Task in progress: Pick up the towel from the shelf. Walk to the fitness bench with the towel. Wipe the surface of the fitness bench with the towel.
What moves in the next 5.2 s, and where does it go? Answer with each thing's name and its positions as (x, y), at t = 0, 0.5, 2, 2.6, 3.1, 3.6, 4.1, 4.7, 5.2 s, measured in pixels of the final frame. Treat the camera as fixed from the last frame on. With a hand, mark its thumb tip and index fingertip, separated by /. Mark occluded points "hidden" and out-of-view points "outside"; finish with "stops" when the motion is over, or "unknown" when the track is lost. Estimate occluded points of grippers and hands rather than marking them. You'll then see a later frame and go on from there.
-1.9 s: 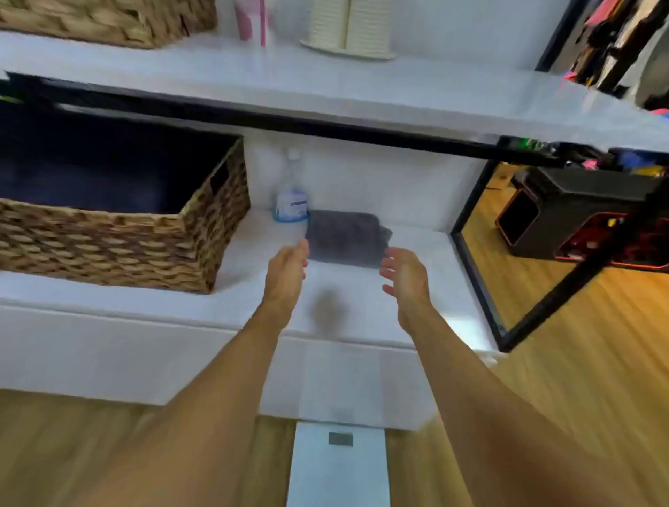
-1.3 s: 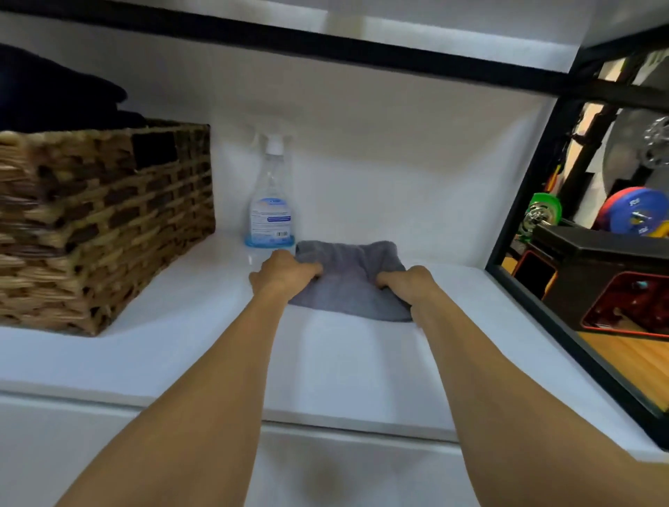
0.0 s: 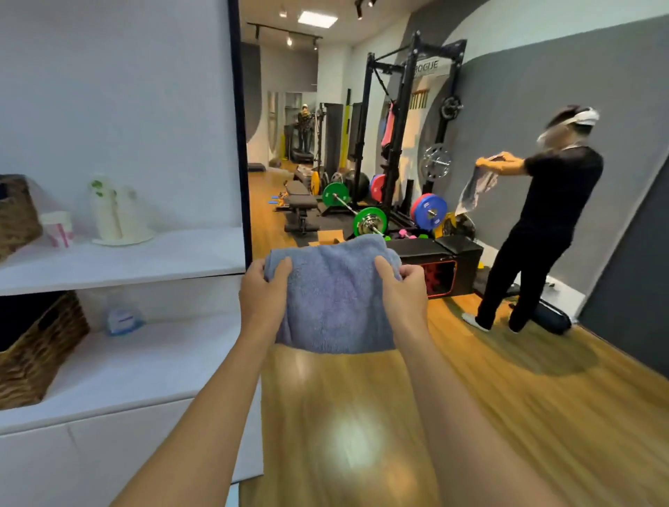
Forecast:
grey towel: (333, 297) (351, 220) (277, 153) (264, 149) (257, 145) (265, 146) (288, 160) (290, 179) (293, 181)
left hand: (286, 259)/(284, 271) (321, 198)/(322, 202) (266, 145)/(266, 147) (256, 142)/(256, 144) (250, 140)/(250, 141) (260, 141)/(260, 142) (288, 159)/(288, 159) (294, 177)/(294, 180) (296, 177)/(297, 180)
right hand: (381, 258)/(390, 272) (378, 199)/(382, 207) (284, 147)/(287, 148) (271, 144)/(273, 145) (263, 141)/(265, 142) (271, 143)/(273, 145) (290, 159)/(295, 160) (290, 177)/(291, 178) (293, 178)/(297, 180)

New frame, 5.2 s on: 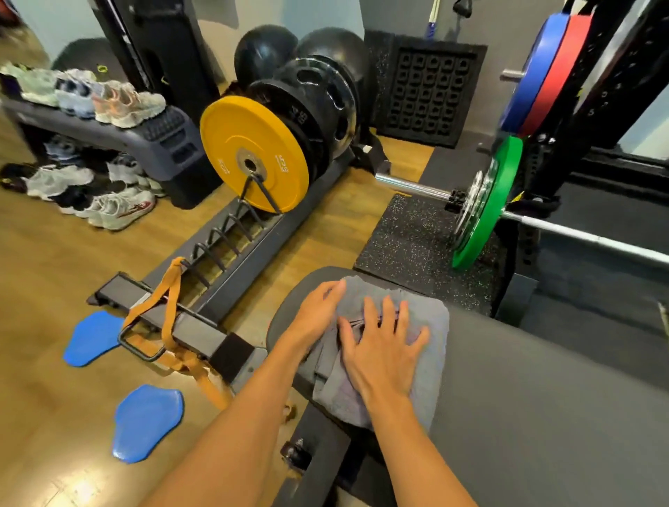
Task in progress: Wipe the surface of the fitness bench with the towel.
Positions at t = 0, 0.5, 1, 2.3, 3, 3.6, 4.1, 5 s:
grey towel: (378, 353) (341, 386) (361, 287) (399, 426) (445, 450) (463, 442) (493, 334) (530, 364)
left hand: (350, 281)/(348, 282) (282, 268)/(295, 282) (304, 245)/(319, 239) (412, 283)/(407, 300) (443, 296)/(424, 313) (442, 300)/(430, 311) (442, 300)/(433, 301) (482, 310)/(473, 320)
right hand: (343, 319)/(366, 299) (292, 352)/(327, 345) (326, 254)/(339, 254) (376, 368)/(392, 377) (413, 385)/(429, 397) (428, 384)/(444, 393) (463, 289)/(477, 291) (493, 315)/(509, 315)

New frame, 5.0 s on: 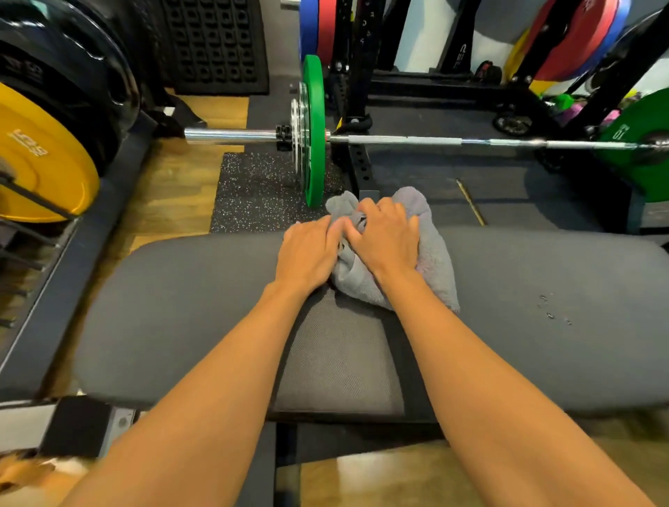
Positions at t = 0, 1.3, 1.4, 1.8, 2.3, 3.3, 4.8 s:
grey towel: (393, 251) (479, 364) (456, 299) (475, 318) (467, 256) (498, 259) (572, 265)
left hand: (335, 218)/(333, 234) (401, 218)/(384, 226) (395, 211)/(378, 229) (403, 231)/(391, 228) (434, 210)/(417, 206) (459, 223)/(440, 211) (540, 223)/(512, 214)
right hand: (348, 220)/(362, 216) (429, 314)/(443, 320) (420, 254)/(432, 261) (429, 278)/(441, 281) (431, 220)/(438, 223) (458, 226)/(468, 229) (541, 229)/(549, 234)

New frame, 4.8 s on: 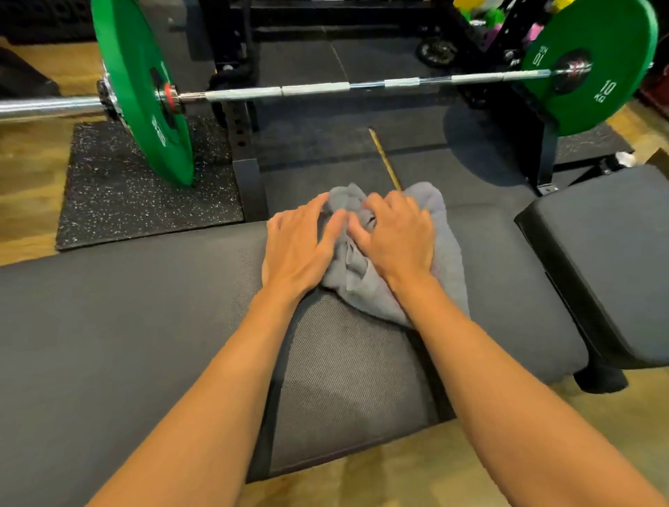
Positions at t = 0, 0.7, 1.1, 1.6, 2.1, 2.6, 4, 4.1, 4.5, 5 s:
grey towel: (394, 254) (455, 358) (442, 260) (488, 286) (549, 375) (503, 230) outside (663, 296) (580, 205) (639, 280)
left hand: (340, 213)/(330, 197) (378, 209)/(358, 186) (382, 218)/(369, 208) (437, 206)/(420, 214) (457, 210)/(437, 213) (479, 194)/(469, 191) (584, 177)/(562, 200) (592, 169)/(566, 198) (544, 164)/(549, 181) (570, 173)/(553, 200)
right hand: (357, 215)/(373, 217) (415, 301)/(427, 309) (407, 218)/(419, 220) (454, 239)/(466, 247) (498, 324)/(514, 330) (462, 186)/(471, 188) (621, 285)/(634, 271) (608, 268)/(628, 265) (545, 183)/(550, 178) (590, 249)/(600, 248)

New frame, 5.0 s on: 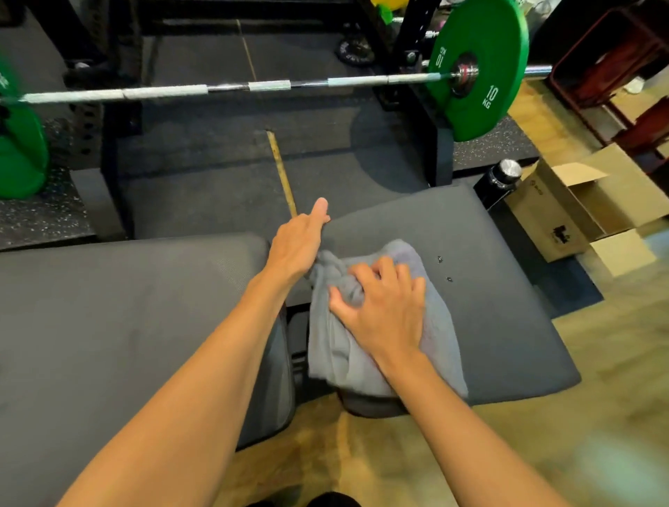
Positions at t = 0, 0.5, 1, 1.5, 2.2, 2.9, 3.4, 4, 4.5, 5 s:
grey towel: (383, 321) (411, 355) (415, 232) (481, 366) (507, 364) (508, 341) (463, 209) (485, 283) (469, 289) (534, 188)
left hand: (321, 202)/(334, 227) (350, 214)/(338, 222) (380, 193)/(366, 176) (420, 204)/(402, 194) (421, 201)/(403, 201) (419, 200)/(400, 193) (427, 200)/(402, 196) (427, 220)/(411, 234) (458, 245)/(432, 241) (497, 219)/(516, 190)
right hand: (335, 287)/(356, 284) (362, 328)/(380, 315) (378, 198)/(388, 199) (429, 337)/(447, 329) (455, 329)/(471, 321) (457, 315)/(471, 303) (429, 179)/(441, 176) (436, 252)/(436, 225) (483, 228)/(494, 217) (616, 173)/(571, 174)

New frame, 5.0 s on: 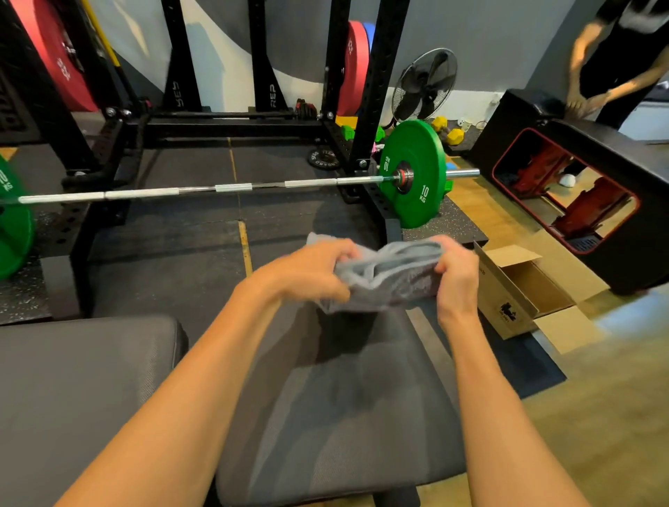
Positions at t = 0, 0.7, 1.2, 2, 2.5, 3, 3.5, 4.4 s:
grey towel: (376, 274) (375, 371) (368, 288) (384, 302) (383, 423) (331, 304) (318, 414) (262, 388)
left hand: (346, 300)/(361, 276) (320, 283)/(316, 276) (311, 263)/(307, 285) (305, 281)/(311, 277) (271, 301)/(273, 289) (248, 303)/(251, 293) (238, 304)/(249, 297) (172, 289)/(180, 302)
right hand: (433, 262)/(411, 262) (342, 340)/(357, 321) (341, 254)/(343, 252) (360, 269)/(360, 263) (351, 380)/(353, 371) (304, 273)/(310, 273) (286, 372)/(290, 369) (231, 344)/(238, 344)

